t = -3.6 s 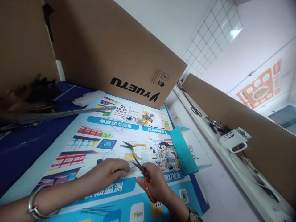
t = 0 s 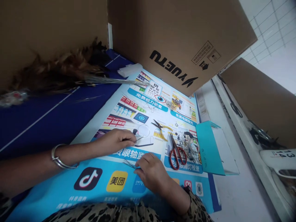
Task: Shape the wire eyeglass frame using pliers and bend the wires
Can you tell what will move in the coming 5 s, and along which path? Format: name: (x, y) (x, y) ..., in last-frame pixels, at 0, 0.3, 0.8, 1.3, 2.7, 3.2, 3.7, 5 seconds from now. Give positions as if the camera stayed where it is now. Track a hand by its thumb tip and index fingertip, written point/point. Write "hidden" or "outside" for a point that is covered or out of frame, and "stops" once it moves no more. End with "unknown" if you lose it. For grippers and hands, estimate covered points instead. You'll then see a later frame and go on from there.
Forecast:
thin wire frame piece: (138, 139) (139, 146) (142, 147) (145, 148) (148, 148) (148, 149) (156, 145) (150, 147)
left hand: (134, 143)/(134, 145) (136, 147)/(135, 150) (136, 151)/(135, 155) (128, 166)/(130, 168) (125, 168)/(134, 169) unknown
right hand: (134, 173)/(136, 167) (139, 154)/(139, 149) (147, 152)/(143, 153) (149, 150)/(146, 150) (152, 149)/(149, 151) (152, 149)/(150, 150) (161, 143)/(157, 145) (156, 147)/(154, 148)

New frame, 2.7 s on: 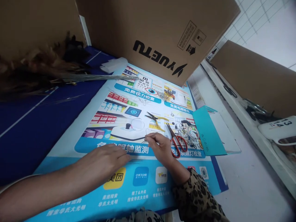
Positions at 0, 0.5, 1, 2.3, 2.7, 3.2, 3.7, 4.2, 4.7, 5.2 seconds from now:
thin wire frame piece: (143, 138) (144, 138) (152, 134) (146, 137) (135, 143) (133, 145) (132, 145) (136, 147) (133, 146) (131, 148)
right hand: (148, 138)/(145, 141) (148, 138)/(146, 140) (156, 131)/(153, 134) (152, 135)/(150, 137) (140, 146)/(138, 150) (133, 146)/(131, 149) (129, 149)/(127, 149) (132, 149)/(132, 155) (130, 149)/(132, 155) (134, 150)/(133, 151)

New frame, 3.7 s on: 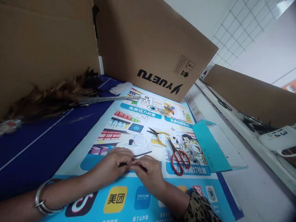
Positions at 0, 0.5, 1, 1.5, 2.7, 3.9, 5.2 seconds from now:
thin wire frame piece: (134, 161) (138, 162) (135, 162) (134, 164) (136, 165) (136, 156) (137, 150)
left hand: (133, 162)/(129, 171) (133, 166)/(135, 167) (133, 163)/(131, 169) (131, 162)/(130, 169) (128, 166)/(129, 173) (128, 160)/(129, 166) (133, 153)/(134, 155)
right hand: (132, 166)/(129, 165) (134, 166)/(134, 172) (132, 166)/(134, 172) (136, 167)/(135, 168) (141, 167)/(137, 162) (139, 162)/(139, 165) (138, 153)/(137, 153)

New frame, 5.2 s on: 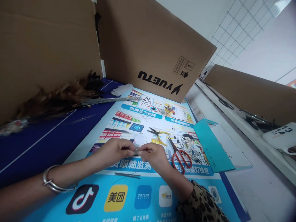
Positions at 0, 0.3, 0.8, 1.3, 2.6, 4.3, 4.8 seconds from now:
thin wire frame piece: (137, 149) (138, 149) (138, 148) (138, 147) (150, 147) (132, 173) (134, 167)
left hand: (133, 152)/(134, 154) (138, 153)/(135, 153) (140, 150)/(134, 154) (141, 149)/(135, 153) (125, 170)/(126, 172) (123, 171)/(123, 177) (122, 164)/(121, 173)
right hand: (138, 152)/(137, 151) (138, 150)/(140, 150) (138, 149)/(139, 149) (138, 148)/(139, 149) (153, 145)/(152, 146) (135, 177)/(134, 179) (137, 168)/(138, 171)

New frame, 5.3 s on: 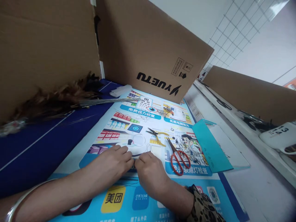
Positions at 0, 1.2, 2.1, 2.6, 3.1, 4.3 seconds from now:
thin wire frame piece: (135, 160) (135, 155) (137, 150) (137, 149) (138, 149) (153, 144)
left hand: (124, 161)/(127, 167) (132, 153)/(132, 157) (138, 151)/(133, 156) (140, 150)/(134, 156) (140, 150)/(136, 155) (118, 182)/(120, 190)
right hand: (138, 167)/(137, 168) (136, 158)/(136, 157) (137, 151)/(138, 153) (138, 150)/(138, 152) (138, 151)/(139, 152) (157, 144)/(154, 147)

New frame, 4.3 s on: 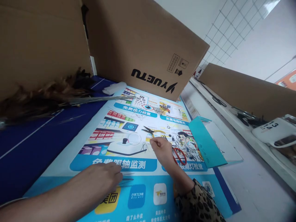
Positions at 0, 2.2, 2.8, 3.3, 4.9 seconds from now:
thin wire frame piece: (148, 142) (131, 156) (133, 153) (133, 151) (148, 144)
left hand: (112, 182)/(115, 190) (123, 156)/(127, 161) (133, 155)/(129, 157) (135, 152)/(131, 157) (108, 182)/(117, 187)
right hand: (153, 142)/(150, 145) (135, 160)/(131, 160) (133, 154)/(134, 154) (132, 152)/(134, 153) (153, 143)/(149, 145)

